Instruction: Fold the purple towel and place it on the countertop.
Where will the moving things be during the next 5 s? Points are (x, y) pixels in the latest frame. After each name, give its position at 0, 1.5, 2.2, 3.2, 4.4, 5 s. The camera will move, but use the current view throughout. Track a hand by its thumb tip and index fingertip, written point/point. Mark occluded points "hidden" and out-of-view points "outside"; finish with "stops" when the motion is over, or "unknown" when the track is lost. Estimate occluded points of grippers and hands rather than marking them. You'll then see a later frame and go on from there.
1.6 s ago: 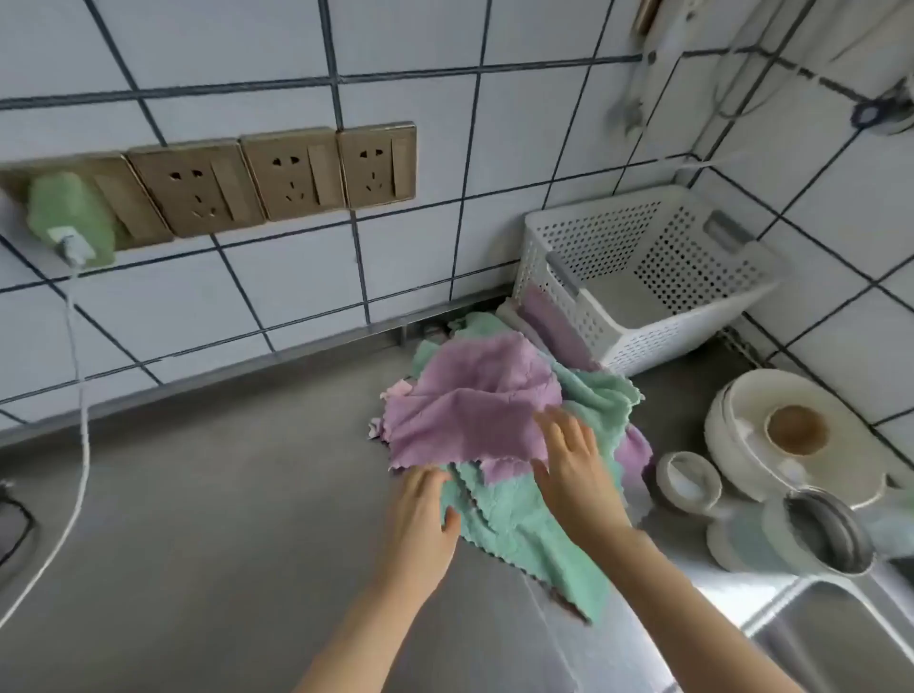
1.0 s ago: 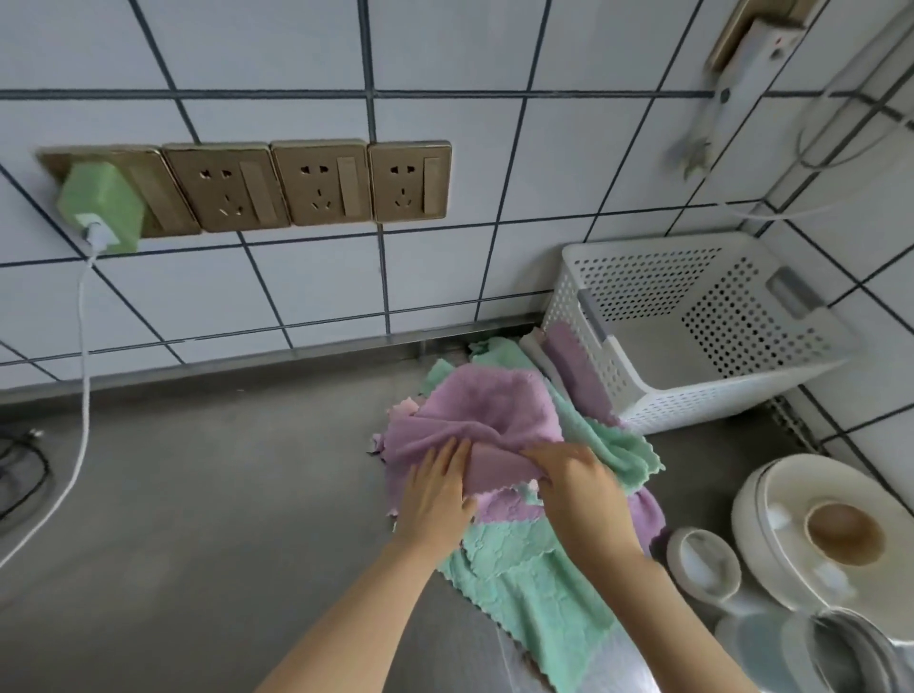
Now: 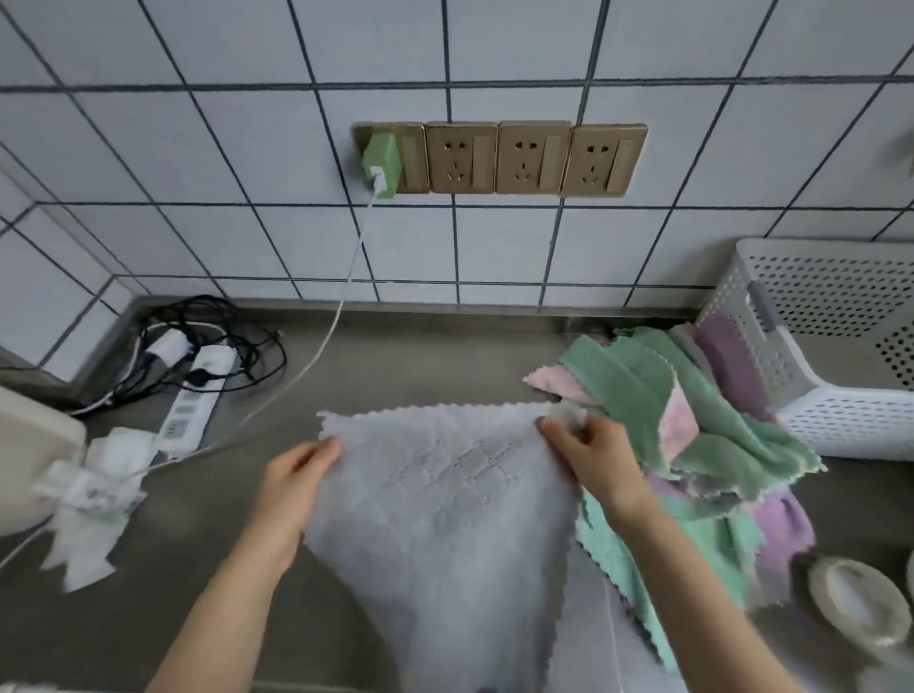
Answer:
purple towel with grey back: (454, 529) (388, 548) (379, 575) (402, 507) (384, 539) (363, 623)
left hand: (340, 446)/(348, 460) (298, 616)/(356, 593) (281, 637)/(294, 632) (306, 479)/(291, 503) (320, 611)/(319, 554) (376, 652)/(401, 639)
right hand: (539, 425)/(561, 453) (434, 609)/(436, 570) (479, 642)/(465, 637) (486, 476)/(485, 491) (465, 587)/(459, 569) outside

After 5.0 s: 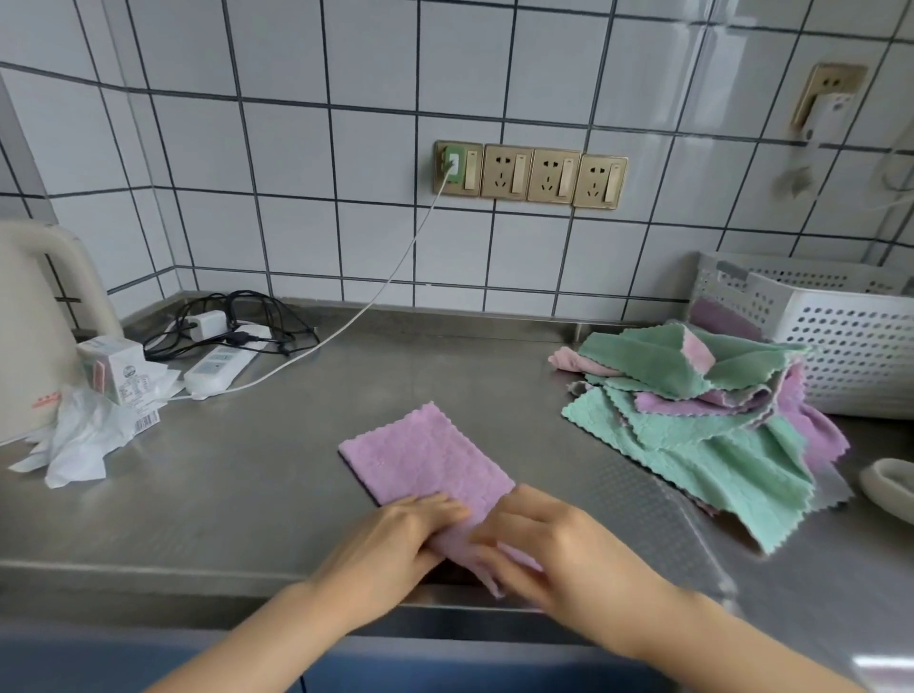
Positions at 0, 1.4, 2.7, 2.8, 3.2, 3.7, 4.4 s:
purple towel with grey back: (436, 479) (402, 474) (402, 479) (402, 475) (356, 416) (318, 401) (325, 401)
left hand: (441, 538)/(475, 508) (368, 476)/(363, 486) (365, 478)/(353, 433) (366, 466)/(333, 416) (316, 419)/(289, 366) (275, 400)/(286, 392) (491, 380)/(498, 374)
right hand: (480, 551)/(472, 554) (449, 442)/(462, 469) (444, 488)/(452, 443) (446, 486)/(455, 444) (404, 427)/(408, 382) (366, 400)/(358, 382) (610, 388)/(604, 383)

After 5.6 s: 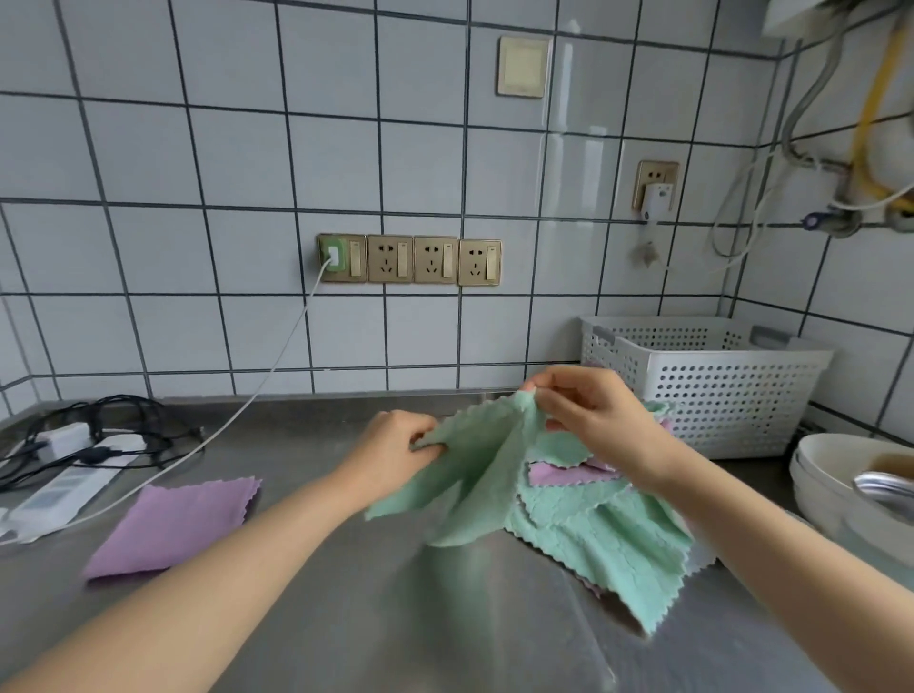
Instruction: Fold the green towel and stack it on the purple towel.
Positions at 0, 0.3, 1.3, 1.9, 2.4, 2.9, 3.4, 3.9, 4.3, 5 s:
green towel with pink back: (471, 464) (455, 494) (353, 579) (356, 637) (364, 604) (366, 587) (365, 582) (351, 583) (352, 595) (356, 611)
left hand: (442, 445)/(427, 454) (329, 458)/(337, 457) (202, 682)/(243, 643) (176, 682)/(191, 666) (231, 587)/(214, 611) (233, 567)/(223, 588) (226, 579)/(216, 592) (330, 683)/(355, 616) outside/(272, 638) outside/(353, 627)
right hand: (537, 392)/(518, 405) (544, 328)/(527, 335) (501, 637)/(479, 628) (514, 619)/(523, 636) (469, 535)/(483, 544) (465, 523)/(478, 543) (473, 522)/(478, 530) (398, 627)/(373, 613) (479, 637)/(449, 620) (401, 688)/outside

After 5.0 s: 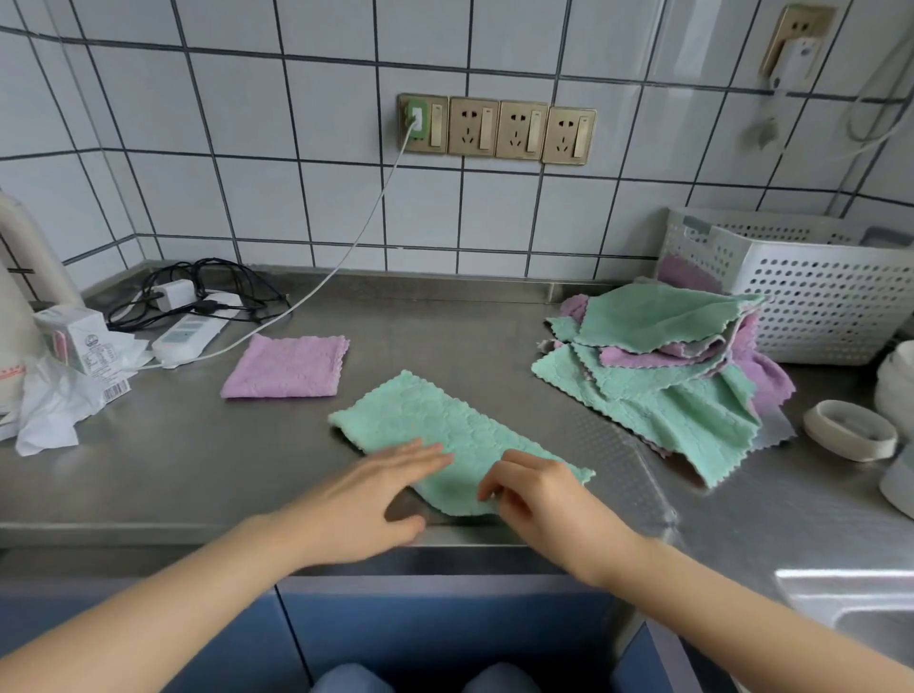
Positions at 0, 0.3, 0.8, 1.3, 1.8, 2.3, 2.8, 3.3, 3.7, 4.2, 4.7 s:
green towel with pink back: (450, 443) (439, 467) (416, 475) (410, 420) (402, 421) (397, 429) (400, 429) (377, 379) (279, 339) (282, 351) (286, 356)
left hand: (422, 513)/(458, 447) (405, 504)/(456, 486) (372, 498)/(420, 472) (365, 433)/(353, 450) (355, 422)/(350, 431) (385, 433)/(391, 395) (384, 441)/(362, 391) (339, 386)/(320, 339) (241, 344)/(241, 323) (247, 359)/(243, 345) (244, 363)/(246, 346)
right hand: (503, 490)/(481, 493) (488, 462)/(451, 460) (469, 498)/(446, 463) (450, 401)/(473, 426) (448, 389)/(459, 407) (420, 406)/(424, 381) (440, 441)/(447, 399) (426, 398)/(449, 368) (326, 355)/(328, 353) (333, 357)/(334, 358) (336, 368)/(340, 368)

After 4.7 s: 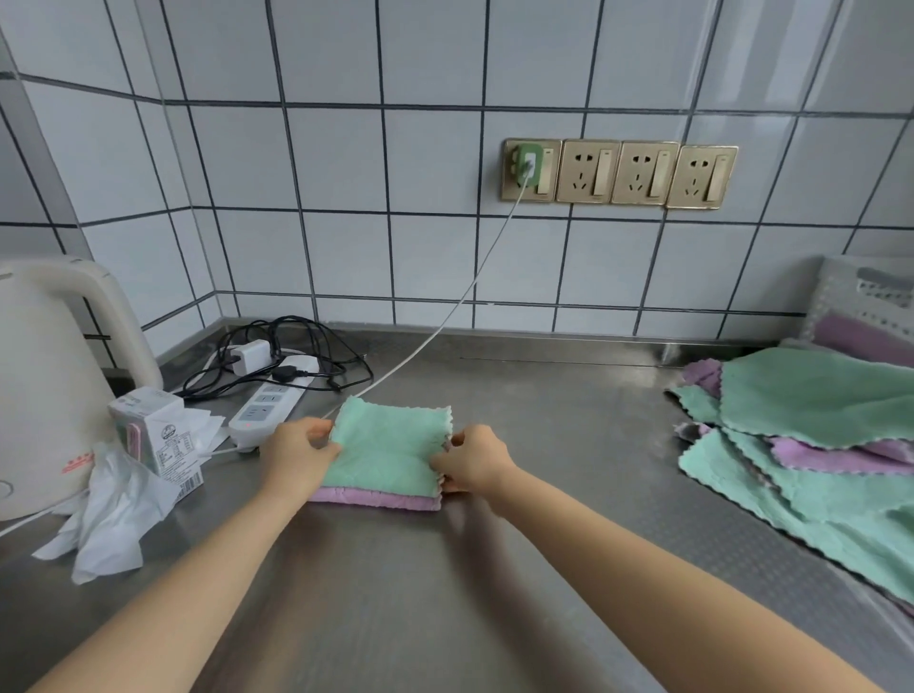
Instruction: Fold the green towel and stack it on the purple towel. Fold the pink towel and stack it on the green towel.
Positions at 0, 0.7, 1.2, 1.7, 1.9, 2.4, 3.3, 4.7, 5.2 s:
pink towel with green back: (820, 396) (820, 396) (794, 394) (750, 452) (722, 464) (645, 456) (537, 546) (592, 576) (569, 548)
left hand: (333, 449)/(333, 427) (689, 453)/(696, 444) (813, 455)/(798, 419) (835, 415)/(838, 416) (811, 473)/(777, 471) (641, 411)/(605, 399) (505, 436)/(472, 379) outside (478, 516)/(465, 531)
right hand: (442, 462)/(442, 458) outside/(881, 428) outside outside outside outside (697, 457)/(684, 425) outside (751, 526)/(780, 551)

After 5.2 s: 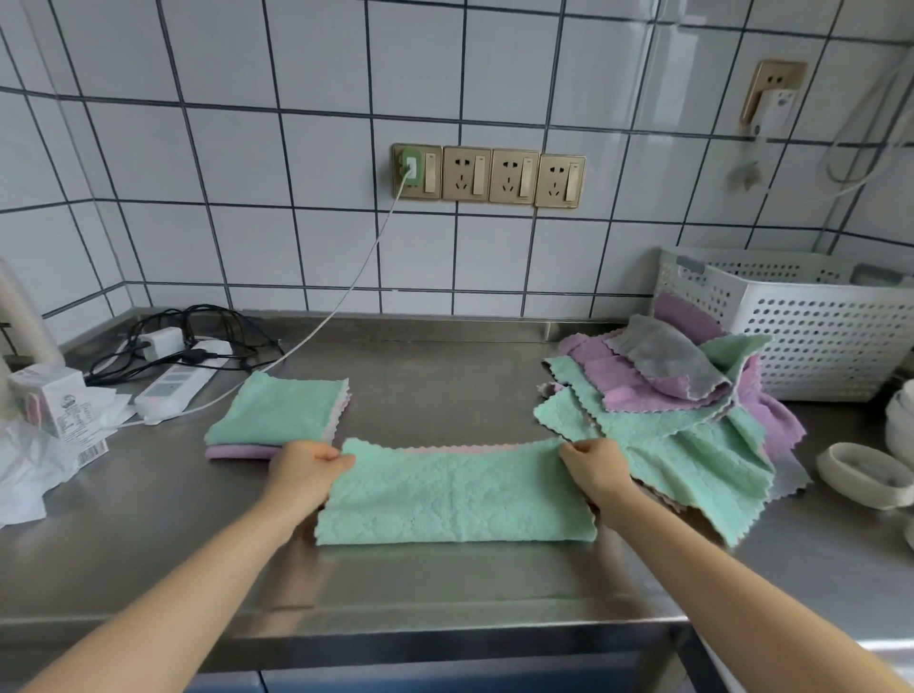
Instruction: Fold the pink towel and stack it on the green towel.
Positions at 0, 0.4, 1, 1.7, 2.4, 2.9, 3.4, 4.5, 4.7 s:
pink towel with green back: (457, 494) (453, 488) (454, 483) (453, 491) (462, 520) (448, 571) (427, 493) stops
left hand: (353, 457)/(339, 468) (347, 447)/(340, 463) (443, 523)/(449, 483) (378, 540)/(390, 503) (448, 560)/(479, 542) (352, 594)/(411, 562) (387, 498)/(372, 515) (380, 511)/(384, 474) (386, 510)/(390, 469)
right hand: (565, 451)/(577, 464) (562, 442)/(564, 462) (504, 500)/(491, 480) (582, 530)/(553, 515) (573, 542)/(534, 500) (499, 591)/(465, 559) (472, 467)/(500, 485) (473, 493)/(461, 456) (476, 495)/(465, 458)

